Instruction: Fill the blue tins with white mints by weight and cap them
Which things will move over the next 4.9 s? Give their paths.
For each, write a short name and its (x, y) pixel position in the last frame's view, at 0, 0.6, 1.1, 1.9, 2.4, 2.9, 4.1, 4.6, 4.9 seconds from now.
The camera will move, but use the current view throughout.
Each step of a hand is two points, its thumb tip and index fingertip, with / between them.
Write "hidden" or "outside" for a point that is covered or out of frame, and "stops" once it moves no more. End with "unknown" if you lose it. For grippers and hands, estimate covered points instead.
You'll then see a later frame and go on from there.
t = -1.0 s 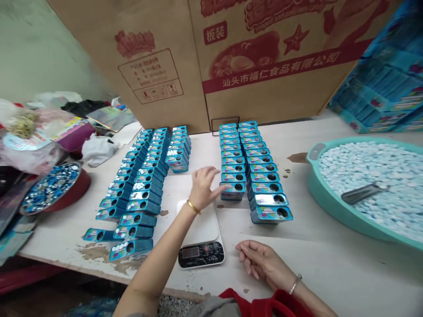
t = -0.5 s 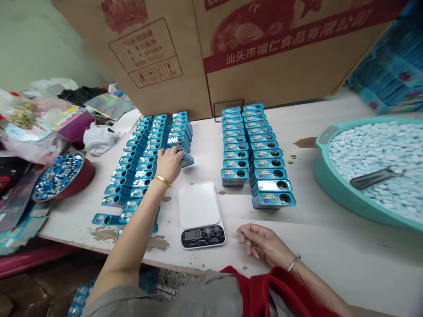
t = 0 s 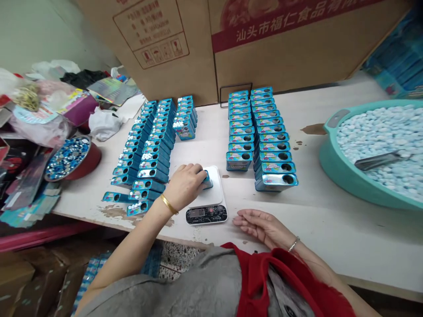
blue mint tin: (206, 180) (238, 169) stops
blue mint tin: (184, 129) (184, 129) (184, 129) (184, 129) (186, 131) (209, 180) (198, 183) (200, 182) (215, 191)
handful of white mints: hidden hidden hidden hidden hidden hidden (204, 207) (214, 200) (221, 199)
left hand: (208, 184)/(205, 180) (164, 195)/(164, 195) (179, 196)/(173, 184) (228, 164)/(222, 148) (187, 131)/(186, 131) (208, 184)/(205, 185) (193, 193)/(196, 173) (202, 191)/(199, 177) (206, 192)/(215, 183)
right hand: (242, 214)/(240, 214) (233, 207)/(239, 216) (195, 174)/(202, 179) (237, 201)/(243, 213) (240, 202)/(244, 214) (240, 215)/(244, 224) (207, 198)/(195, 203) (216, 189)/(206, 194) (218, 184)/(212, 185)

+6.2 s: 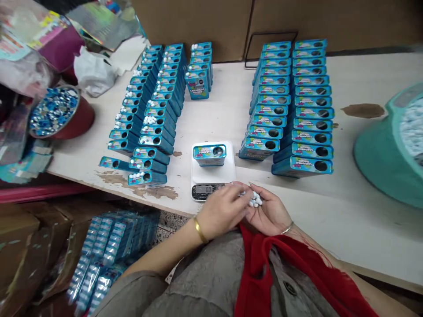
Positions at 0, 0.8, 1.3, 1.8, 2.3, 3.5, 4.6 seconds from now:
blue mint tin: (210, 155) (210, 155) (207, 154) (218, 163) (217, 166) (208, 157) (208, 157)
handful of white mints: (254, 199) (262, 205) (239, 186) (245, 179) (246, 180) (264, 213) (266, 211)
left hand: (247, 208)/(252, 194) (260, 211)/(256, 210) (213, 165)/(202, 140) (215, 174)/(228, 168) (213, 172)/(217, 160) (254, 210)/(257, 210) (267, 213)/(264, 215)
right hand: (248, 187)/(236, 182) (252, 193)/(244, 189) (235, 173)/(227, 172) (239, 164)/(236, 159) (240, 166)/(239, 161) (256, 199)/(253, 193) (251, 194)/(250, 193)

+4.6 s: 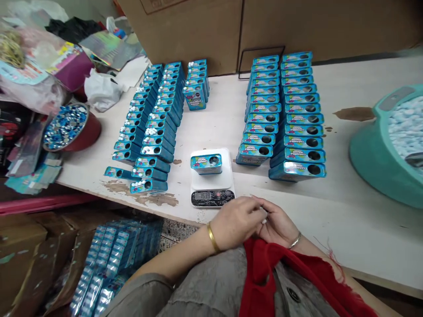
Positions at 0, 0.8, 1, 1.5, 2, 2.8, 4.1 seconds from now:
blue mint tin: (206, 164) (206, 164) (208, 163) (246, 170) (253, 164) stops
blue mint tin: (195, 97) (195, 97) (195, 97) (195, 97) (195, 97) (210, 149) (206, 165)
left hand: (263, 218)/(261, 220) (239, 207)/(240, 199) (214, 175)/(210, 147) (250, 179)/(250, 163) (238, 130)/(230, 112) (210, 153)/(205, 150) (255, 220)/(262, 206)
right hand: (249, 200)/(247, 198) (250, 209)/(244, 205) (249, 205)/(243, 203) (250, 201)/(243, 200) (251, 195)/(248, 196) (254, 203)/(248, 201) (253, 202)/(250, 200)

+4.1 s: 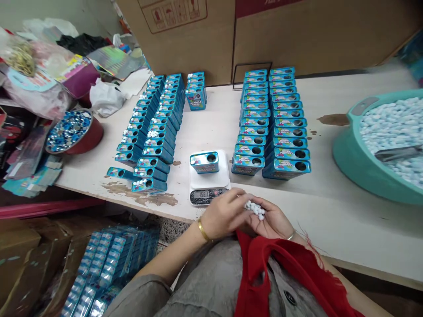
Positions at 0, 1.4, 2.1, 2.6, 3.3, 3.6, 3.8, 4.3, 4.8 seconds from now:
blue mint tin: (205, 162) (215, 174) (205, 162) (205, 163) (210, 162) (206, 160) stops
handful of white mints: (255, 210) (236, 189) (250, 200) (253, 204) (245, 194) (243, 192) (244, 190) (243, 186) (244, 193)
left hand: (249, 211)/(255, 198) (207, 182)/(218, 173) (198, 170)/(188, 148) (171, 162)/(170, 156) (214, 172)/(219, 162) (230, 193)/(237, 177) (238, 195)/(243, 188) (234, 183)/(239, 181) (236, 185)/(243, 172)
right hand: (248, 198)/(245, 195) (232, 176)/(228, 171) (246, 190)/(240, 184) (250, 195)/(241, 188) (241, 185)/(233, 180) (238, 179)/(232, 173) (238, 176)/(232, 170) (239, 174)/(235, 169) (241, 180)/(238, 174)

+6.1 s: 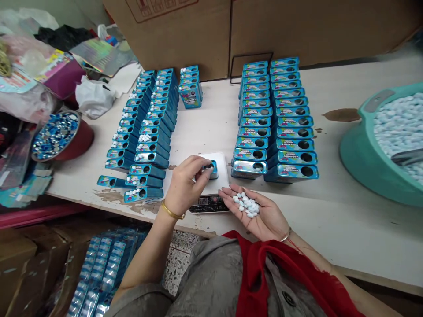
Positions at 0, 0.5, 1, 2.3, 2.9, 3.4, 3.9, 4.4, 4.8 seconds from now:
blue mint tin: (190, 96) (190, 96) (190, 96) (190, 96) (187, 92) (210, 159) (203, 167) stops
handful of white mints: (247, 205) (268, 218) (267, 219) hidden hidden (273, 219) (273, 229) (268, 226) (252, 207)
left hand: (211, 169)/(213, 166) (271, 230)/(268, 226) (268, 228)/(265, 227) (228, 115)/(227, 98) (186, 92)/(188, 89) (209, 158)/(204, 157) (266, 236)/(266, 222) (264, 231)/(259, 228) (247, 209)/(251, 209)
right hand: (242, 192)/(231, 185) (254, 205)/(245, 198) (255, 206)/(246, 197) unknown

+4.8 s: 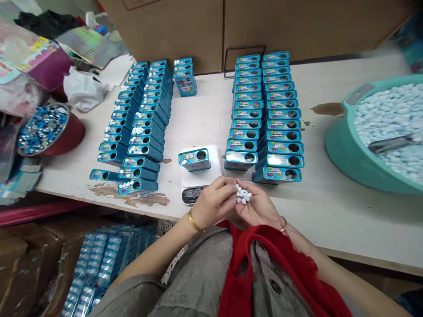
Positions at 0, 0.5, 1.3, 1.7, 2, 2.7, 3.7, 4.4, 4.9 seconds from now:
blue mint tin: (194, 159) (194, 159) (194, 159) (194, 159) (194, 159) (194, 159) (194, 159) (204, 166) (235, 170)
handful of white mints: (243, 195) (238, 189) (229, 183) (240, 192) (253, 209) (246, 204) (236, 192) (242, 207) (243, 209)
left hand: (237, 196)/(241, 196) (231, 191)/(235, 188) (200, 153)/(205, 152) (229, 188)/(233, 182) (246, 206)/(246, 206) (223, 192)/(223, 182) (208, 167)/(208, 165) (211, 169)/(210, 156) (240, 164)/(240, 143)
right hand: (236, 182)/(235, 178) (232, 175)/(227, 171) (228, 172)/(220, 168) (236, 181)/(231, 175) (245, 195)/(241, 190) (242, 193)/(235, 186) (232, 180)/(220, 176) (235, 194)/(222, 193) (236, 196)/(223, 198)

